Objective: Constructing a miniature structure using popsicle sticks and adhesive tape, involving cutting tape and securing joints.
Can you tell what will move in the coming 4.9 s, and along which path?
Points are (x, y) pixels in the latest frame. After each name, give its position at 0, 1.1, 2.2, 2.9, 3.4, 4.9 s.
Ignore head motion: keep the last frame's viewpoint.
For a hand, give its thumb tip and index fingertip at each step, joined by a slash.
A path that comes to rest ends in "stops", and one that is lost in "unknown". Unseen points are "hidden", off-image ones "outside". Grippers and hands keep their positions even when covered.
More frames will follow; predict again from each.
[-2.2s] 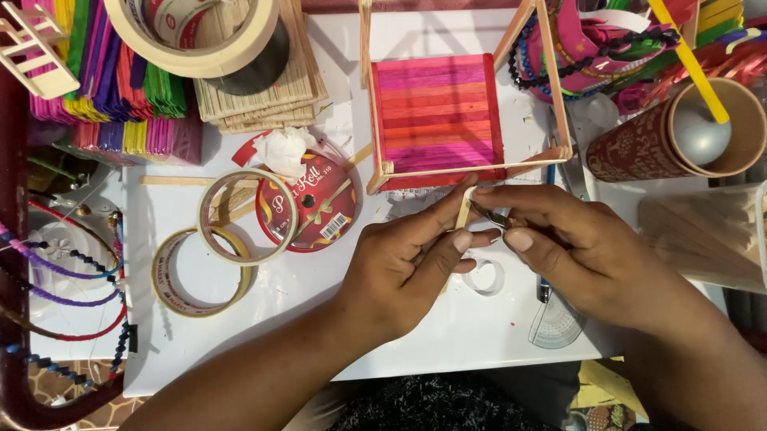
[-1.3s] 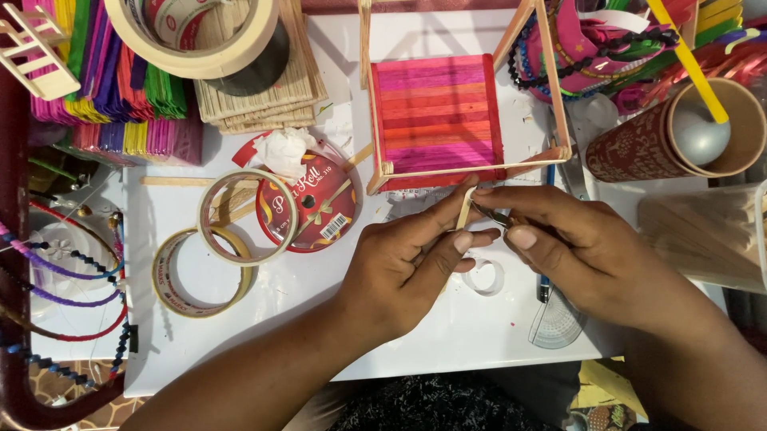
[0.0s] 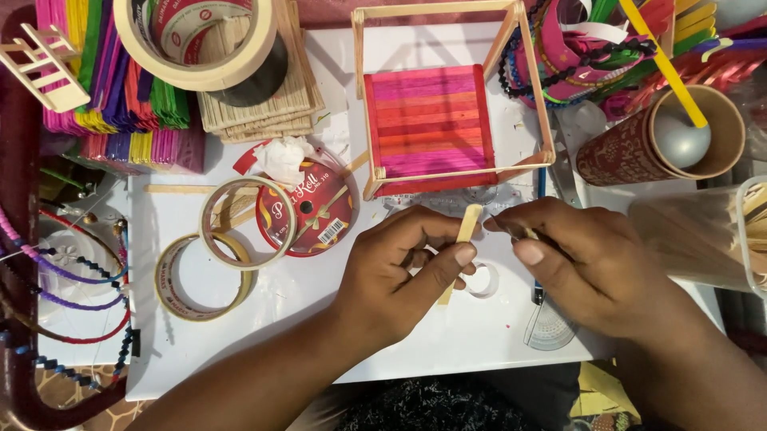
plain wooden popsicle stick: (458, 254) (456, 246) (445, 259) (440, 252) (444, 255) (430, 255)
yellow utility knife: (535, 238) (572, 256) (536, 246) (523, 241) (523, 241) hidden
left hand: (467, 252)/(471, 240) (446, 256)/(426, 239) (460, 247)/(458, 212) (456, 237)/(461, 211) (456, 240)/(458, 211) (449, 227)/(453, 208)
right hand: (522, 249)/(503, 226) (517, 278)/(504, 242) (508, 259)/(495, 211) (494, 241)/(472, 206) (494, 241)/(471, 206) (509, 248)/(465, 214)

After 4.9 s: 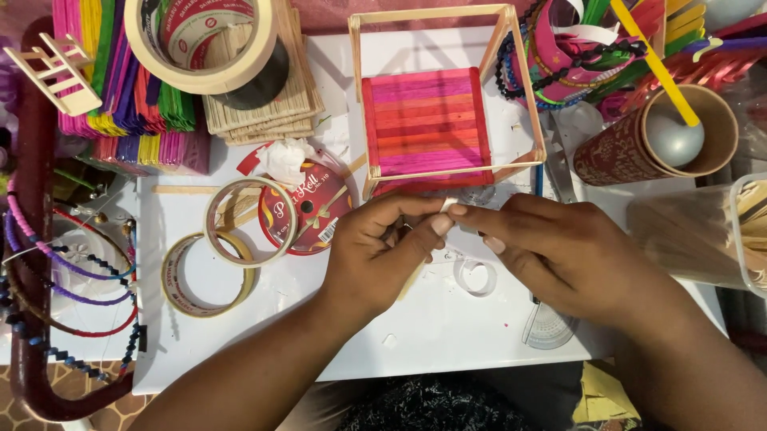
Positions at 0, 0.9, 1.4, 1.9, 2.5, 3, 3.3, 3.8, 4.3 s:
plain wooden popsicle stick: (425, 251) (432, 247) (432, 246) (435, 251) (439, 255) (440, 253) (440, 254) (440, 255) (465, 238)
yellow utility knife: hidden (518, 240) (520, 239) (518, 237) (520, 236) (517, 230) (516, 231) (507, 230) (549, 234)
left hand: (444, 224)/(447, 206) (446, 231)/(449, 209) (445, 232)/(447, 207) (450, 232)/(448, 209) (454, 236)/(450, 208) (453, 236)/(451, 208) (455, 238)/(452, 207) (454, 236)/(452, 205) (467, 247)/(467, 230)
right hand: (503, 245)/(459, 211) (488, 238)/(464, 203) (487, 235)/(463, 201) (490, 236)/(468, 206) (491, 239)/(470, 201) (494, 235)/(473, 203) (492, 237)/(471, 205) (501, 233)/(470, 207) (491, 243)/(501, 211)

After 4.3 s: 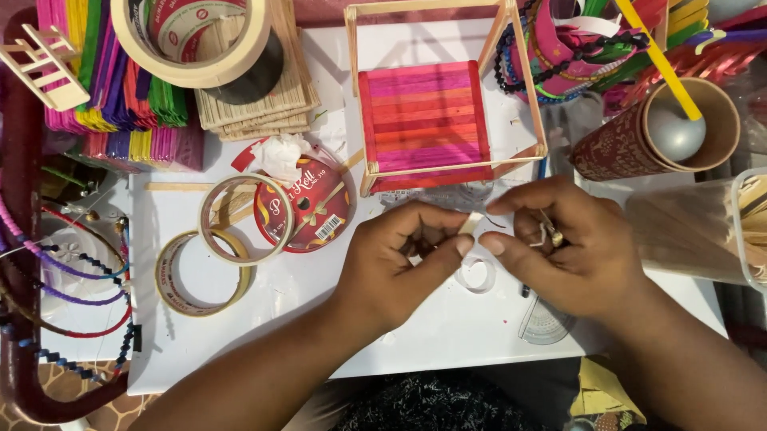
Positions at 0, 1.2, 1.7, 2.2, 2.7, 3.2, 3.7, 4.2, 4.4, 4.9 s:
plain wooden popsicle stick: (464, 235) (467, 237) (474, 235) (439, 251) (436, 247) (435, 248) (437, 249) (444, 260) (470, 263) (464, 279)
yellow utility knife: (549, 230) (539, 239) (536, 241) (531, 227) (503, 232) (500, 232) (500, 227) (529, 228) (510, 261) (495, 288)
left hand: (466, 244)/(466, 226) (470, 245)/(467, 242) (475, 242)/(472, 242) (452, 225)/(447, 210) (447, 221)/(443, 200) (446, 221)/(442, 200) (447, 221)/(447, 199) (452, 238)/(442, 221) (462, 257)/(457, 243) (447, 276)/(444, 254)
right hand: (490, 240)/(501, 208) (485, 241)/(487, 227) (489, 238)/(495, 231) (505, 235)/(490, 181) (484, 226)/(461, 199) (484, 224)/(461, 197) (490, 226)/(464, 197) (505, 241)/(491, 197) (510, 251)/(480, 241) (469, 294)/(461, 286)

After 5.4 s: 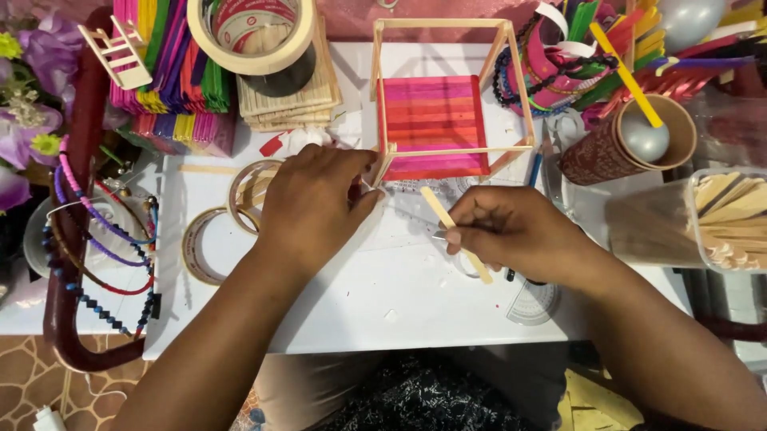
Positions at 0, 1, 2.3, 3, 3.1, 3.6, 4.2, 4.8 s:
plain wooden popsicle stick: (457, 235) (428, 167) (440, 185) (383, 214) (386, 217) (397, 226) (448, 190) (438, 203)
popsicle stick frame with red and pink platform: (431, 122) (438, 135) (450, 139) (468, 151) (469, 141) (438, 106) (430, 96) (430, 96)
left hand: (371, 193)/(373, 168) (402, 211)/(400, 200) (410, 165)/(415, 175) (342, 205)/(340, 203) (338, 212)/(340, 210) (367, 225)/(371, 225) (402, 202)/(398, 194) (407, 209)/(402, 201)
right hand: (455, 238)/(446, 232) (424, 163)/(431, 150) (456, 195)/(457, 180) (452, 230)/(450, 218) (457, 229)/(451, 217) (479, 160)/(467, 140) (510, 183)/(500, 158) (453, 207)/(448, 198)

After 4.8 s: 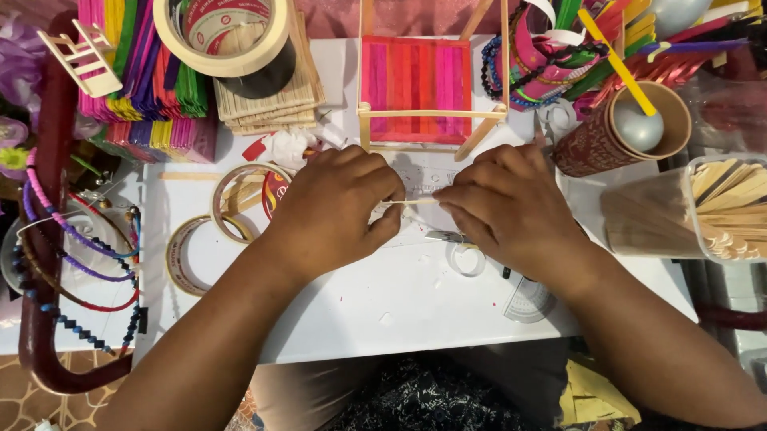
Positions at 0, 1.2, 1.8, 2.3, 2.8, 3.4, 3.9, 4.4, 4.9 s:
plain wooden popsicle stick: (429, 201) (405, 149) (407, 148) (441, 153) (479, 121) (480, 116) (448, 121) (678, 134) (516, 140)
popsicle stick frame with red and pink platform: (417, 91) (417, 91) (415, 88) (418, 91) (446, 122) (435, 130) (422, 127) (417, 120) (435, 148)
left hand: (397, 209)/(392, 201) (359, 162)/(360, 132) (353, 157)/(354, 141) (372, 149)/(372, 146) (382, 138)/(380, 116) (379, 166)/(378, 145) (366, 159)/(370, 145) (343, 150)/(343, 135) (361, 172)/(368, 152)
right hand: (445, 205)/(439, 196) (425, 148)/(421, 145) (429, 142)/(425, 143) (465, 152)/(460, 145) (525, 120)/(508, 106) (509, 121)/(495, 130) (478, 122)/(471, 116) (677, 125)/(635, 163) (538, 160)/(532, 166)

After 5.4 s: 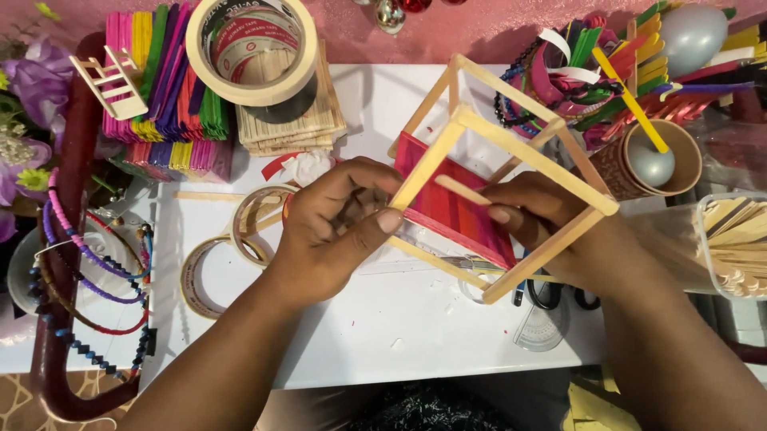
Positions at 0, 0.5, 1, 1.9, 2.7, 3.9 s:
plain wooden popsicle stick: (482, 200) (474, 196) (468, 201) (454, 208) (449, 207) (456, 205)
popsicle stick frame with red and pink platform: (455, 196) (456, 184) (458, 181) (455, 182) (454, 181) (462, 177)
left hand: (397, 217)/(400, 192) (402, 217)/(394, 191) (417, 226)/(408, 163) (395, 213)/(400, 181) (391, 205)/(381, 188) (391, 204)/(382, 195)
right hand: (498, 214)/(487, 199) (507, 212)/(483, 187) (520, 209)/(508, 211) (528, 219)/(495, 217) (520, 225)/(494, 223) (518, 225)/(515, 212)

